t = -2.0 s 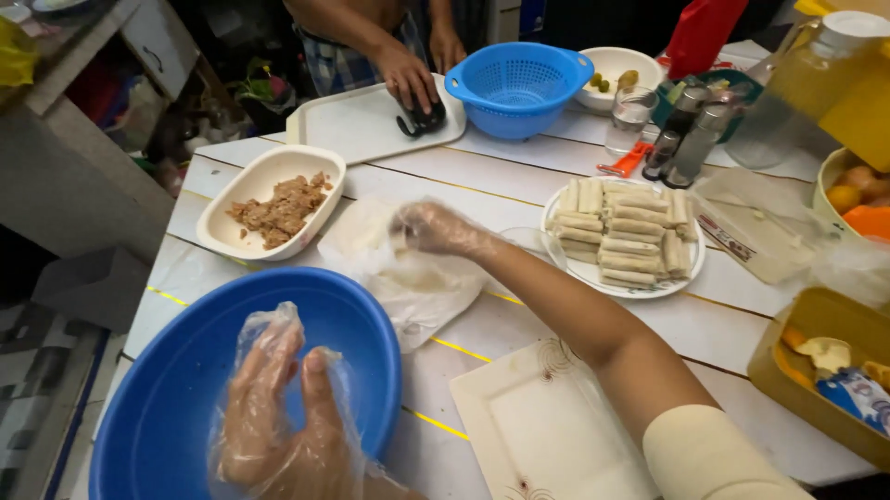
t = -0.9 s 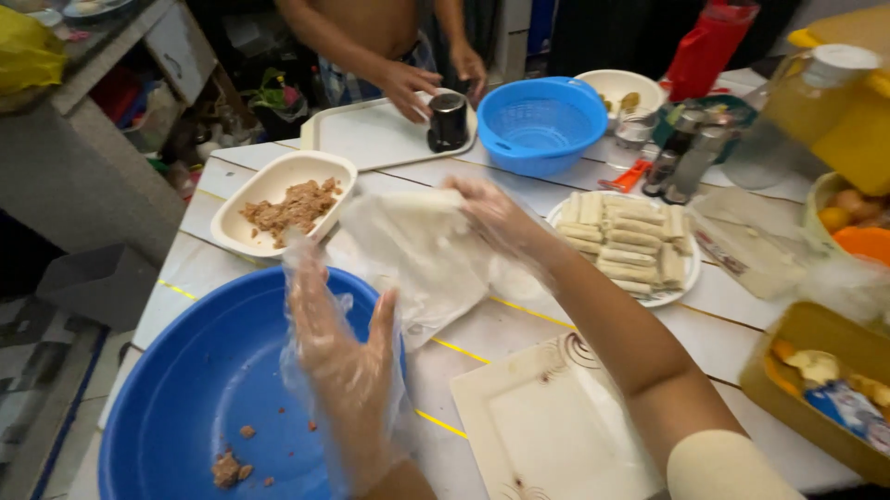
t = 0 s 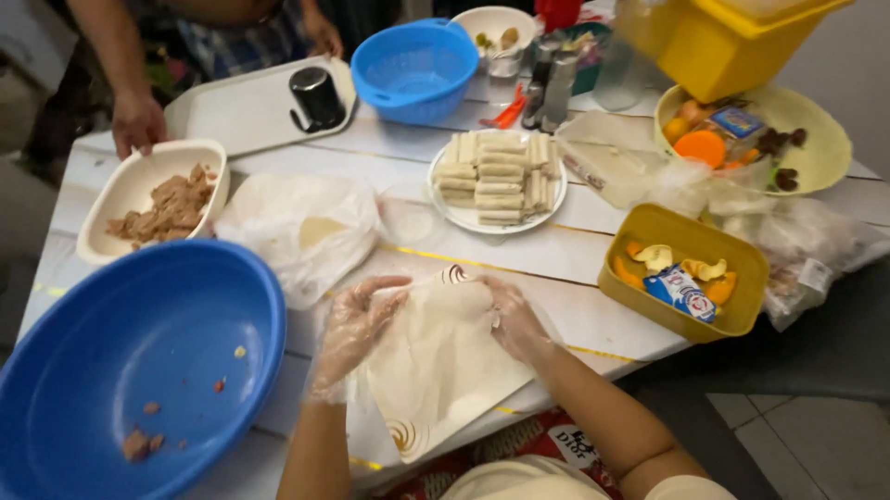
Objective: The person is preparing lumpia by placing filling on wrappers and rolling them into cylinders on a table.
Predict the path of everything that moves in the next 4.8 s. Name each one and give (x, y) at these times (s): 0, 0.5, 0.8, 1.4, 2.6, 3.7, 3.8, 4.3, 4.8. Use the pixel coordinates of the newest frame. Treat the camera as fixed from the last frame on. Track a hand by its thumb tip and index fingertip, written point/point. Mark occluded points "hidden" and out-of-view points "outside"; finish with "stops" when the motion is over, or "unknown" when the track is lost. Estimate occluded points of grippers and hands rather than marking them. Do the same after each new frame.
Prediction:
thin pale lumpia wrapper: (434, 354) (457, 365) (445, 408) (435, 364) (438, 351) stops
small portion of meat filling: (136, 446) (136, 446) (136, 446) (136, 446) (136, 446) (136, 446) (136, 446) (165, 478) (164, 458)
left hand: (406, 298)/(408, 280) (444, 376)/(449, 360) (422, 370)/(399, 317) (378, 362)/(381, 351) (387, 407)/(395, 405) outside outside outside outside
right hand: (481, 287)/(477, 277) (470, 331)/(436, 328) (446, 386)/(421, 348) (452, 306)/(457, 299) (497, 338)/(486, 337) (203, 365)/(184, 390) (164, 402)/(147, 411) (147, 495)/(167, 477) (147, 472)/(155, 457)

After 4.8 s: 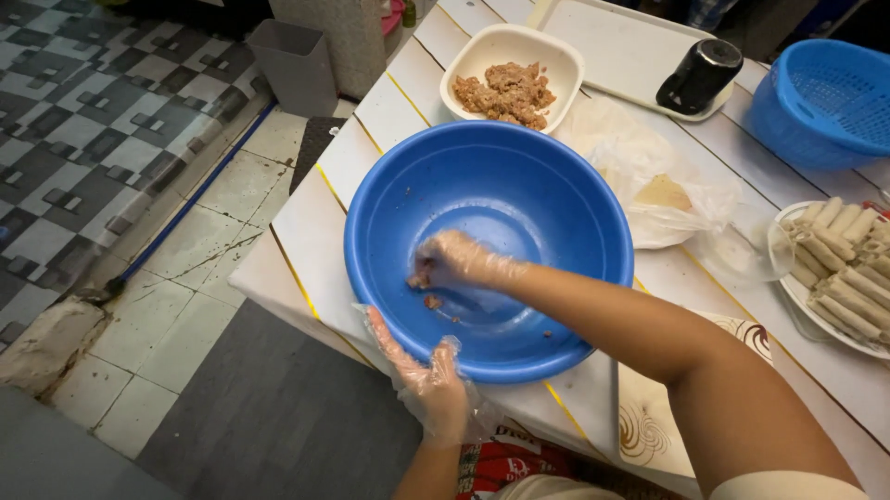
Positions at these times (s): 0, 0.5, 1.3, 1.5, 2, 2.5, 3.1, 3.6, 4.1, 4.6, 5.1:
small portion of meat filling: (419, 278) (429, 257) (435, 249) (468, 238) (514, 251) (526, 259) (536, 261) (817, 394) (824, 415) (805, 413) (714, 414)
left hand: (441, 345)/(371, 312) (440, 343)/(373, 309) (441, 342)/(380, 309) (443, 344)/(381, 306) (461, 346)/(400, 318) (465, 355)/(406, 323) (468, 353)/(404, 317) (582, 373)/(572, 383) (673, 325)/(661, 329) (671, 317)/(665, 311) (684, 407)/(689, 393)
right hand: (413, 281)/(424, 274) (419, 246)/(417, 246) (443, 259)/(420, 243) (468, 240)/(465, 243) (513, 268)/(511, 253) (531, 281)/(520, 267) (551, 273)/(538, 271) (814, 397)/(805, 380) (816, 419)/(815, 400) (796, 418)/(798, 402) (734, 417)/(729, 396)

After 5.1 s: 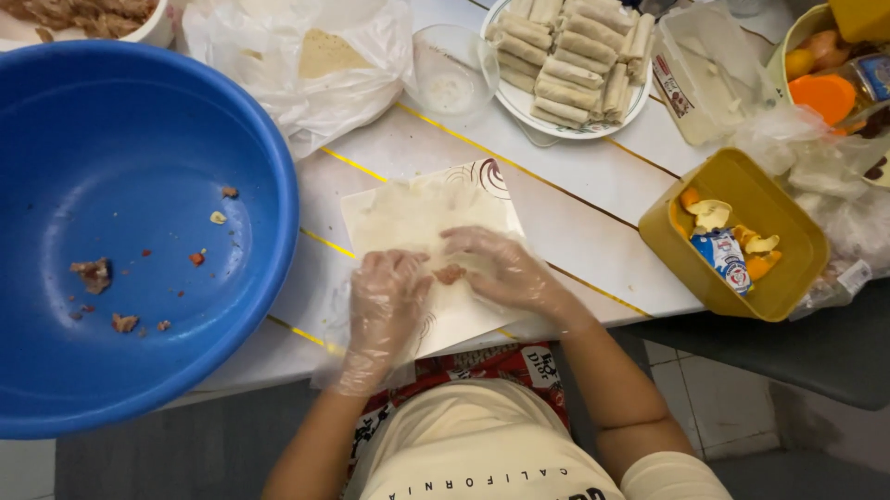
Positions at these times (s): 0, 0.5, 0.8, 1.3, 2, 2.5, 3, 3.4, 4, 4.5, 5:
left hand: (426, 280)/(422, 266) (436, 283)/(437, 277) (434, 282)/(438, 281) (437, 288)/(432, 271) (433, 284)/(431, 277) (438, 282)/(442, 281) (437, 281)/(431, 280) (435, 284)/(433, 283) (439, 286)/(439, 281) (441, 285)/(435, 276) (435, 285)/(430, 282)
right hand: (455, 273)/(437, 257) (453, 274)/(442, 265) (457, 280)/(446, 271) (459, 284)/(450, 258) (459, 281)/(446, 259) (458, 278)/(444, 267) (460, 277)/(458, 271) (451, 282)/(443, 276) (454, 285)/(450, 275) (453, 285)/(446, 266) (461, 282)/(453, 272)

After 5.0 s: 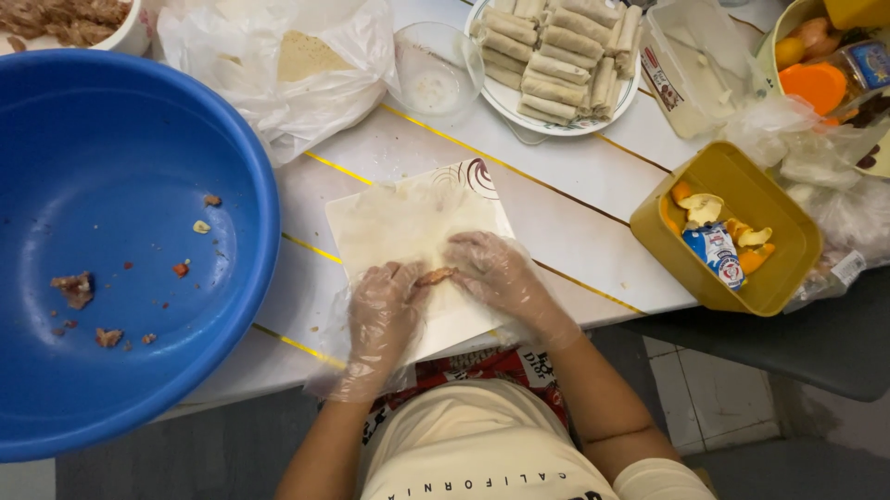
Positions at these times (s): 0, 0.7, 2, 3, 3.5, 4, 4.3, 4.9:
thin pale lumpia wrapper: (413, 246) (426, 252) (422, 246) (416, 242) (413, 241) (429, 237) (440, 237) (441, 238)
left hand: (427, 285)/(422, 283) (366, 270)/(357, 249) (397, 257)/(406, 218) (402, 306)/(416, 269) (405, 309)/(415, 269) (404, 282)/(421, 254) (471, 190)/(462, 190) (465, 200)/(467, 182)
right hand: (453, 282)/(445, 272) (388, 297)/(387, 291) (457, 285)/(432, 270) (417, 197)/(407, 196) (439, 252)/(396, 230) (499, 191)/(478, 166) (479, 214)/(473, 191) (471, 218)/(475, 199)

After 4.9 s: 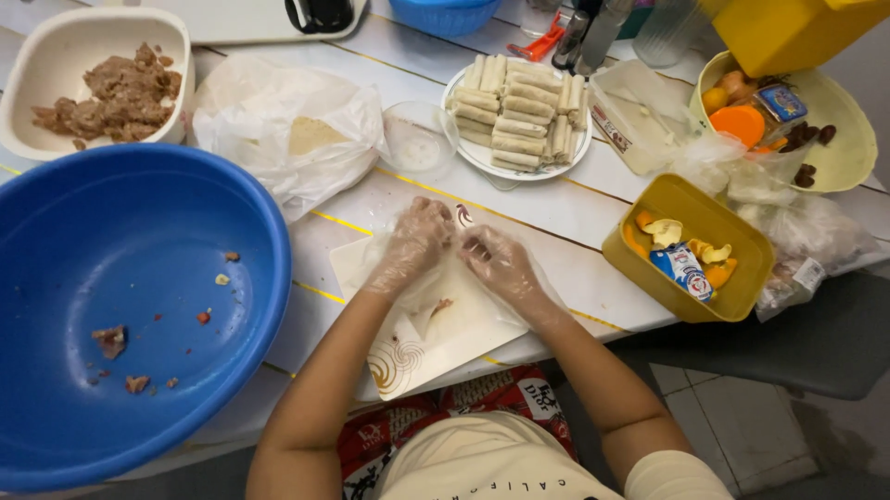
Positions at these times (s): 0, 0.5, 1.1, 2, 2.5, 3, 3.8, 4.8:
thin pale lumpia wrapper: (432, 281) (412, 283) (414, 280) stops
left hand: (451, 245)/(452, 230) (398, 239)/(400, 217) (403, 259)/(401, 226) (385, 309)/(410, 279) (399, 326)/(412, 306) (397, 334)/(411, 297) (370, 294)/(391, 260) (397, 326)/(422, 289)
right hand: (456, 259)/(458, 242) (434, 295)/(434, 293) (433, 318)/(419, 293) (425, 303)/(409, 261) (408, 165)/(421, 172) (433, 267)/(406, 265) (444, 258)/(411, 253) (461, 290)/(425, 282)

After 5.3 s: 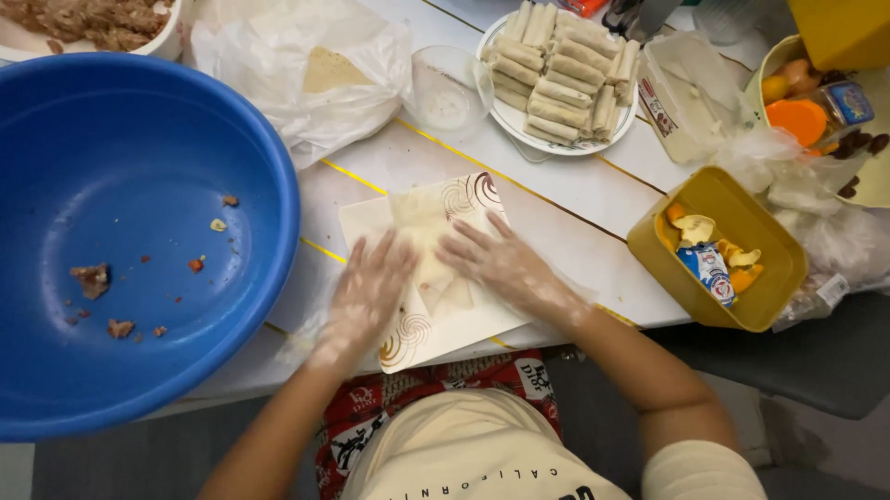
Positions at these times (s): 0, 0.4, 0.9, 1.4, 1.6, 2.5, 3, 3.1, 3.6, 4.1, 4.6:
thin pale lumpia wrapper: (428, 253) (430, 249) (426, 243) (427, 239) (426, 236) (421, 235) (423, 235) (422, 235) (422, 230) stops
left hand: (389, 285)/(420, 255) (418, 312)/(428, 312) (418, 293)/(422, 290) (424, 291)/(424, 286) (440, 297)/(435, 286) (424, 299)/(429, 291) (415, 291)/(425, 286) (419, 285)/(424, 282) (422, 278)/(424, 272) (412, 267)/(421, 261) (405, 261)/(414, 257)
right hand: (469, 272)/(436, 253) (473, 297)/(448, 284) (474, 301)/(448, 283) (463, 284)/(456, 277) (460, 273)/(458, 271) (450, 270)/(456, 256) (449, 288)/(447, 275) (450, 281)/(448, 273) (441, 269)/(441, 264) (430, 257)/(429, 250) (436, 249)/(434, 242)

